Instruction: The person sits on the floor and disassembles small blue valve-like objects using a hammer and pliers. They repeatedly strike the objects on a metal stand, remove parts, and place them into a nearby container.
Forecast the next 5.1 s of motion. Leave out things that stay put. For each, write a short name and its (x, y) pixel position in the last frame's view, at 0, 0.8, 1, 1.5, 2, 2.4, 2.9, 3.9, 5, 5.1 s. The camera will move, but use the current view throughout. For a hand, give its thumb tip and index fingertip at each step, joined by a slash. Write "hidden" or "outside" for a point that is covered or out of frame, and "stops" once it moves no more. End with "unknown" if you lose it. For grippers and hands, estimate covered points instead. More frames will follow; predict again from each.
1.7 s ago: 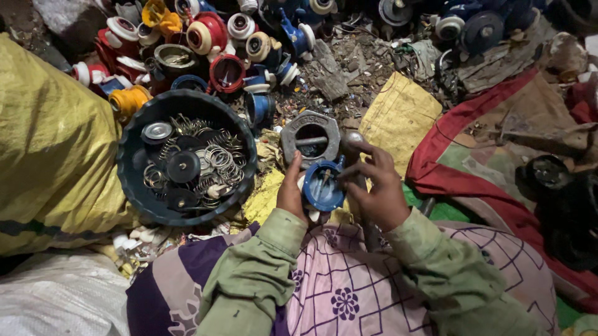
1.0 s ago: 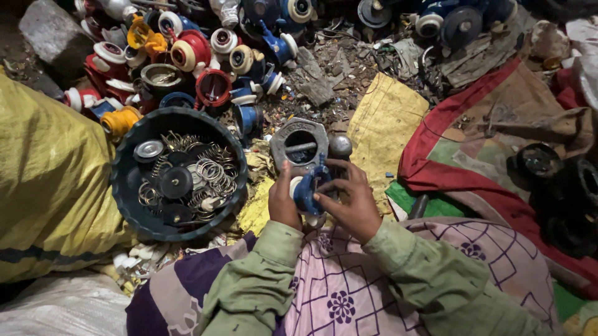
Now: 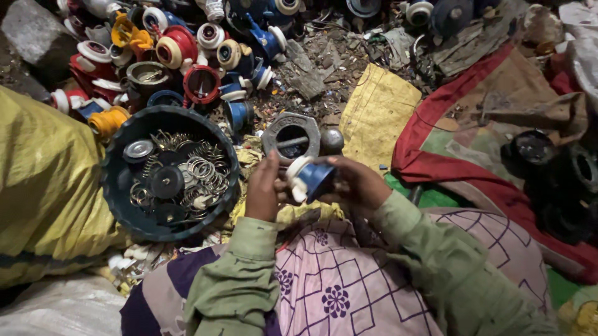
blue valve with white cap: (311, 179) (392, 170) (387, 193) (401, 209) (402, 232) (407, 237) (403, 263) (296, 148) (287, 141) (286, 139)
red-handled pliers: hidden hidden hidden (174, 289) outside outside (336, 292) (277, 173) (274, 170) (272, 168)
steel hammer: (334, 149) (334, 149) (334, 149) (334, 149) (334, 149) (334, 149) (334, 149) (334, 149) (356, 137) (379, 130)
left hand: (269, 156)/(288, 165) (300, 221)/(283, 217) (298, 214)/(278, 209) outside/(213, 268) outside/(370, 323) outside/(379, 320) outside/(347, 335) (282, 192)/(269, 184) (280, 196)/(263, 183) (277, 197)/(263, 184)
right hand: (336, 162)/(318, 162) (431, 178)/(386, 159) (429, 197)/(391, 178) (452, 202)/(401, 182) (470, 204)/(386, 189) (468, 207)/(392, 202) (460, 222)/(373, 231) (356, 187)/(362, 182) (359, 168)/(361, 186) (376, 168)/(373, 182)

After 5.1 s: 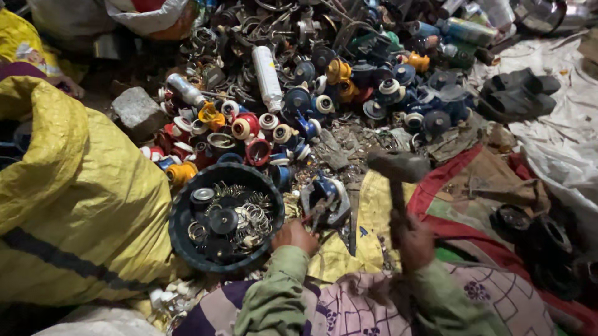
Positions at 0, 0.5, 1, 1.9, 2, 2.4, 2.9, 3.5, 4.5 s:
blue valve with white cap: (324, 193) (314, 184) (319, 194) (321, 193) (322, 193) (324, 193) (327, 199) stops
steel hammer: (397, 184) (351, 209) (450, 186) (500, 159) (480, 150) (367, 208) (478, 149) (400, 191) (437, 165)
left hand: (315, 237)/(302, 228) (306, 231)/(298, 215) (313, 240)/(304, 230) (310, 239)/(304, 229) (310, 240)/(305, 232) (314, 239)/(307, 228) (321, 240)/(313, 237) (318, 241)/(314, 234) (319, 243)/(312, 231)
right hand: (394, 214)/(391, 228) (355, 232)/(369, 239) (408, 211)/(399, 213) (437, 207)/(418, 212) (407, 202)/(398, 207) (370, 226)/(376, 247) (428, 191)/(414, 210) (399, 212)/(396, 231) (410, 198)/(404, 211)

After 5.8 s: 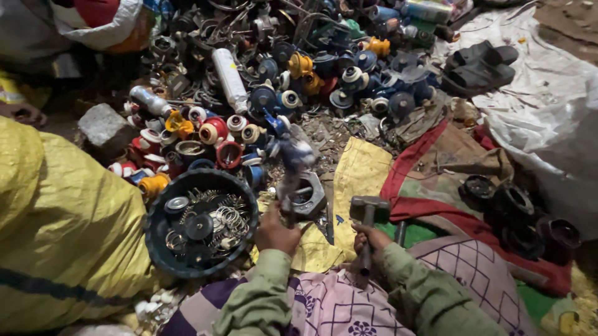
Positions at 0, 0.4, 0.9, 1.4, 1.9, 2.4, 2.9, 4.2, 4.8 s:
blue valve with white cap: (296, 154) (297, 159) (304, 183) (306, 184) (310, 182) (307, 182) (306, 186) (299, 186) (299, 187)
red-handled pliers: (286, 198) (287, 202) (296, 211) (297, 214) (302, 212) (300, 212) (299, 218) (295, 220) (292, 217)
steel hammer: (368, 221) (367, 220) (366, 224) (364, 216) (339, 178) (380, 153) (334, 199) (370, 202) (369, 202)
left hand: (293, 224)/(280, 208) (297, 225)/(282, 205) (298, 234)/(290, 217) (301, 236)/(290, 217) (304, 235)/(291, 218) (297, 237)/(290, 221) (301, 236)/(293, 220) (305, 234)/(301, 215) (301, 229)/(298, 209)
right hand: (353, 225)/(362, 232) (351, 225)/(359, 231) (351, 224)/(357, 228) (349, 226)/(361, 231) (344, 212)/(355, 204) (366, 198)/(377, 192) (347, 230)/(354, 222) (355, 211)/(361, 215) (354, 211)/(362, 217)

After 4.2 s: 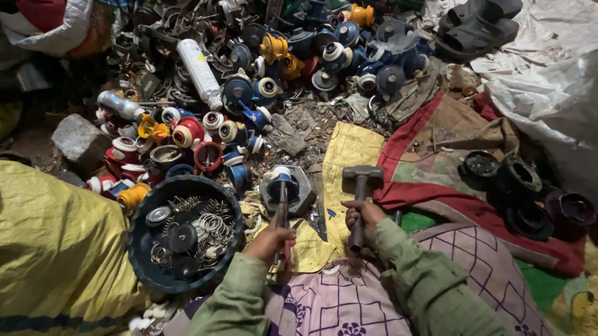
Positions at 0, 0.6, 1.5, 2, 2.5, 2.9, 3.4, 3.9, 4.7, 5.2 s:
red-handled pliers: (280, 219) (277, 215) (260, 227) (254, 224) (262, 214) (266, 210) (275, 212) (279, 211) (278, 211) (274, 213)
steel hammer: (361, 191) (360, 191) (359, 190) (358, 191) (360, 190) (360, 191) (358, 187) (338, 156) (328, 148) (315, 186)
left hand: (291, 234)/(287, 213) (287, 229)/(284, 206) (259, 252)/(264, 242) (255, 229)/(261, 222) (265, 232)/(265, 202) (273, 234)/(266, 197) (277, 233)/(279, 226) (278, 235)/(278, 226) stops
right hand: (345, 202)/(352, 206) (345, 202)/(354, 207) (342, 201)/(350, 205) (343, 201)/(351, 205) (343, 202)/(352, 206) (343, 203)/(350, 206) (342, 201)/(350, 207) (331, 200)/(344, 195) (324, 194)/(338, 184) (326, 224)/(333, 213)

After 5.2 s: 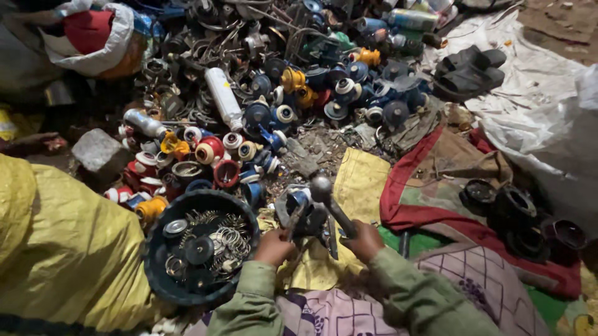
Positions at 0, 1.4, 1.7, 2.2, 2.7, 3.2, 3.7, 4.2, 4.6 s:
blue valve with white cap: (299, 201) (300, 196) (303, 198) (303, 223) (298, 225) (299, 236) (298, 241) (300, 238) (312, 249)
red-handled pliers: (291, 227) (290, 224) (292, 226) (283, 248) (289, 255) (290, 263) (289, 267) (292, 265) (290, 273)
steel hammer: (330, 203) (361, 225) (361, 226) (360, 226) (359, 225) (332, 202) (319, 225) (358, 197) (372, 222)
left hand: (292, 249)/(291, 243) (288, 245)/(287, 230) (297, 241)/(284, 233) (281, 268)/(273, 255) (292, 274)/(281, 269) (294, 280)/(282, 278) (295, 282)/(280, 280) (300, 289)/(281, 274) (289, 299)/(287, 270)
right hand: (340, 239)/(347, 229) (346, 239)/(356, 242) (344, 238)/(354, 241) (343, 238)/(354, 240) (342, 235)/(347, 237) (337, 245)/(348, 233) (341, 255)/(345, 242) (356, 246)/(366, 245) (354, 236)/(363, 243)

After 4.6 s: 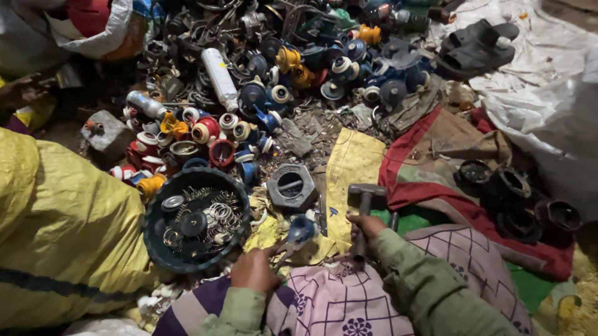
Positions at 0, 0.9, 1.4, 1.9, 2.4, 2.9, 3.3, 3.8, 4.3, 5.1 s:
blue valve with white cap: (300, 231) (315, 227) (321, 232) (324, 229) (312, 218) (316, 218) (306, 223) (308, 221) (308, 224) (292, 207)
red-handled pliers: (279, 253) (290, 252) (297, 257) (299, 255) (289, 246) (295, 245) (286, 249) (286, 248) (286, 249) (275, 238)
left hand: (277, 277)/(277, 251) (294, 284)/(285, 247) (301, 284)/(290, 257) (304, 273)/(298, 262) (297, 262)/(291, 249) (298, 272)/(289, 242) (279, 270)/(284, 238) (284, 270)/(284, 237) (284, 272)/(282, 240) (276, 260)/(268, 232)
right hand: (348, 219)/(356, 226) (326, 234)/(328, 226) (331, 242)/(339, 230) (332, 241)/(337, 234) (332, 243)/(337, 238) (340, 212)/(345, 213) (341, 211)/(350, 206) (342, 208)/(339, 209) (338, 213)/(338, 214) (338, 213)/(338, 216)

